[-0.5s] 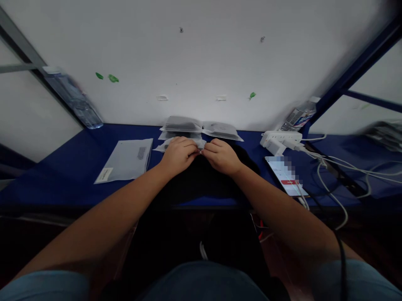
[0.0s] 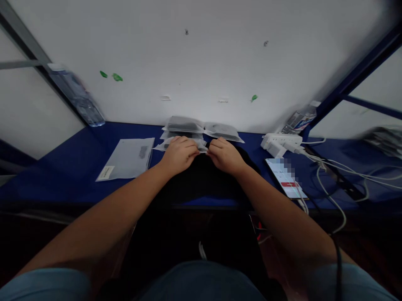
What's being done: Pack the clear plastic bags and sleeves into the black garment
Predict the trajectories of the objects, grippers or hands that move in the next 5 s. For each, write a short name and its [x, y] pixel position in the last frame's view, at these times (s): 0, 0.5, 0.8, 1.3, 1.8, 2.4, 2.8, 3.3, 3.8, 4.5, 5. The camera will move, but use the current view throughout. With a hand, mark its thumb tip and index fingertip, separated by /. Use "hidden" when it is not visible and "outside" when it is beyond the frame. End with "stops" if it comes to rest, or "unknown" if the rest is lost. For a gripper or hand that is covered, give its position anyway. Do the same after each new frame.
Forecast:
frosted plastic bag with dark contents: [182, 144] [182, 145] [186, 145] [196, 134] [219, 123] stops
black garment: [202, 177] [202, 177] [202, 177] [202, 177] [202, 177] [202, 177] [202, 177] [202, 177] [208, 166] stops
left hand: [198, 152]/[197, 155] [202, 154]/[201, 156] [189, 153]/[197, 142] [187, 141]/[199, 129] [224, 124]/[226, 119] [200, 159]/[203, 152] [193, 170]/[197, 158] [195, 179]/[200, 163] [189, 200]/[203, 185] [179, 201]/[195, 187] [162, 194]/[177, 185]
right hand: [208, 152]/[208, 156] [209, 153]/[207, 154] [211, 155]/[210, 154] [208, 171]/[209, 151] [205, 170]/[209, 149] [206, 167]/[209, 150] [211, 164]/[212, 151] [219, 181]/[216, 165] [216, 189]/[211, 175] [224, 188]/[213, 175] [237, 190]/[219, 178]

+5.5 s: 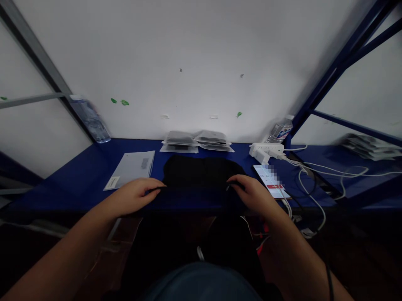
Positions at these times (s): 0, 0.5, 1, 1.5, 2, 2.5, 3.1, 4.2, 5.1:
black garment: [201, 172] [196, 166] [201, 164] [199, 163] [201, 164] [201, 164] [201, 164] [205, 164] [204, 161]
left hand: [161, 190]/[169, 190] [172, 151]/[173, 152] [195, 169]/[194, 162] [189, 165]/[193, 162] [190, 166]/[192, 158] stops
right hand: [233, 184]/[225, 182] [219, 155]/[219, 156] [205, 168]/[204, 159] [204, 166]/[203, 157] [207, 165]/[207, 155] [208, 164]/[208, 155] [215, 162]/[216, 153] [226, 155]/[231, 158] [231, 147]/[238, 142]

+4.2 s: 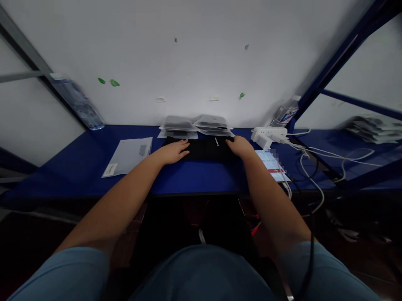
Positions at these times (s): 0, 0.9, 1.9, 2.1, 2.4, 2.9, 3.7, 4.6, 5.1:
black garment: [204, 150] [203, 146] [193, 150] [197, 152] [199, 153] [200, 153] [200, 151] [187, 152] [191, 152]
left hand: [188, 152]/[190, 144] [190, 152]/[191, 143] [184, 150]/[185, 142] [188, 150]/[191, 143] [190, 154]/[189, 143] [190, 155]/[189, 143] [173, 154]/[179, 142] [184, 153]/[187, 145] [184, 142]/[187, 137]
right hand: [227, 140]/[231, 143] [232, 131]/[240, 125] [200, 152]/[197, 143] [210, 153]/[205, 147] [218, 155]/[210, 147] [217, 155]/[210, 146] [223, 148]/[231, 141] [187, 146]/[188, 141] [198, 147]/[192, 142]

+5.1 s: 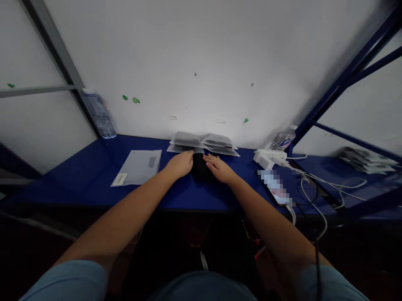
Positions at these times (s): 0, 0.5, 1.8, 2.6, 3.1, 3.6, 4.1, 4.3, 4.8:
black garment: [200, 168] [203, 170] [206, 168] [214, 165] [214, 167] [212, 168] [207, 165] [208, 166] [206, 168]
frosted plastic bag with white label: [138, 167] [138, 167] [141, 167] [187, 167] stops
left hand: [192, 158]/[195, 153] [202, 168]/[203, 157] [161, 172]/[153, 161] [203, 172]/[198, 166] [198, 174]/[197, 170] [198, 171]/[196, 173] [196, 169]/[197, 168] [198, 171]/[198, 170] [195, 163]/[197, 165]
right hand: [206, 164]/[200, 158] [204, 168]/[203, 156] [212, 167]/[205, 162] [210, 176]/[213, 160] [214, 177]/[214, 161] [212, 169]/[214, 168] [206, 172]/[207, 168] [208, 171]/[209, 168] [204, 177]/[204, 171]

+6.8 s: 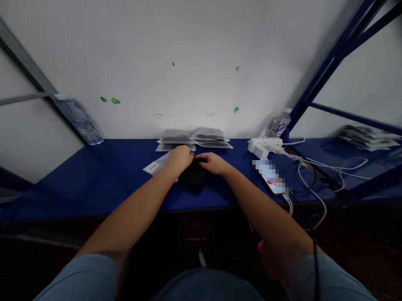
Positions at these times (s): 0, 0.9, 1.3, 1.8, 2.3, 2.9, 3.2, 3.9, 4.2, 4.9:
black garment: [195, 175] [195, 175] [195, 176] [198, 173] [198, 174] [199, 173] [196, 172] [193, 170] [193, 166] [192, 171]
frosted plastic bag with white label: [167, 165] [166, 168] [168, 167] [173, 165] stops
left hand: [191, 154]/[191, 157] [191, 152]/[189, 155] [195, 154]/[194, 157] [186, 167]/[189, 157] [186, 169]/[188, 161] [191, 168]/[190, 159] [192, 160]/[195, 159] stops
right hand: [201, 164]/[191, 158] [200, 163]/[193, 156] [196, 162]/[196, 157] [198, 160]/[205, 154] [200, 158]/[208, 153] [200, 158]/[211, 158] [199, 164]/[202, 159] [195, 166]/[196, 167] [194, 167]/[191, 164] [196, 167]/[191, 162]

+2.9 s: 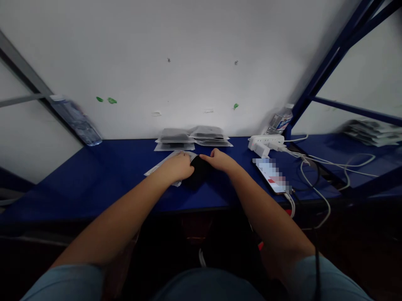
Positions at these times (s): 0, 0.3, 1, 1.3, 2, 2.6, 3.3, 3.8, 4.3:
black garment: [198, 173] [195, 172] [191, 170] [191, 166] [191, 170] hidden hidden [187, 163] [188, 163]
frosted plastic bag with white label: [171, 166] [171, 165] [171, 166] [172, 167] [173, 166] [175, 167] [177, 166] [181, 167] [182, 164]
left hand: [190, 167]/[189, 159] [190, 159]/[194, 158] stops
right hand: [199, 158]/[211, 157] [198, 163]/[201, 158] [194, 166]/[194, 166] [192, 167]/[189, 164] [194, 167]/[189, 162] [197, 164]/[193, 160] [200, 158]/[199, 156] [205, 155]/[202, 158] [198, 163]/[191, 156]

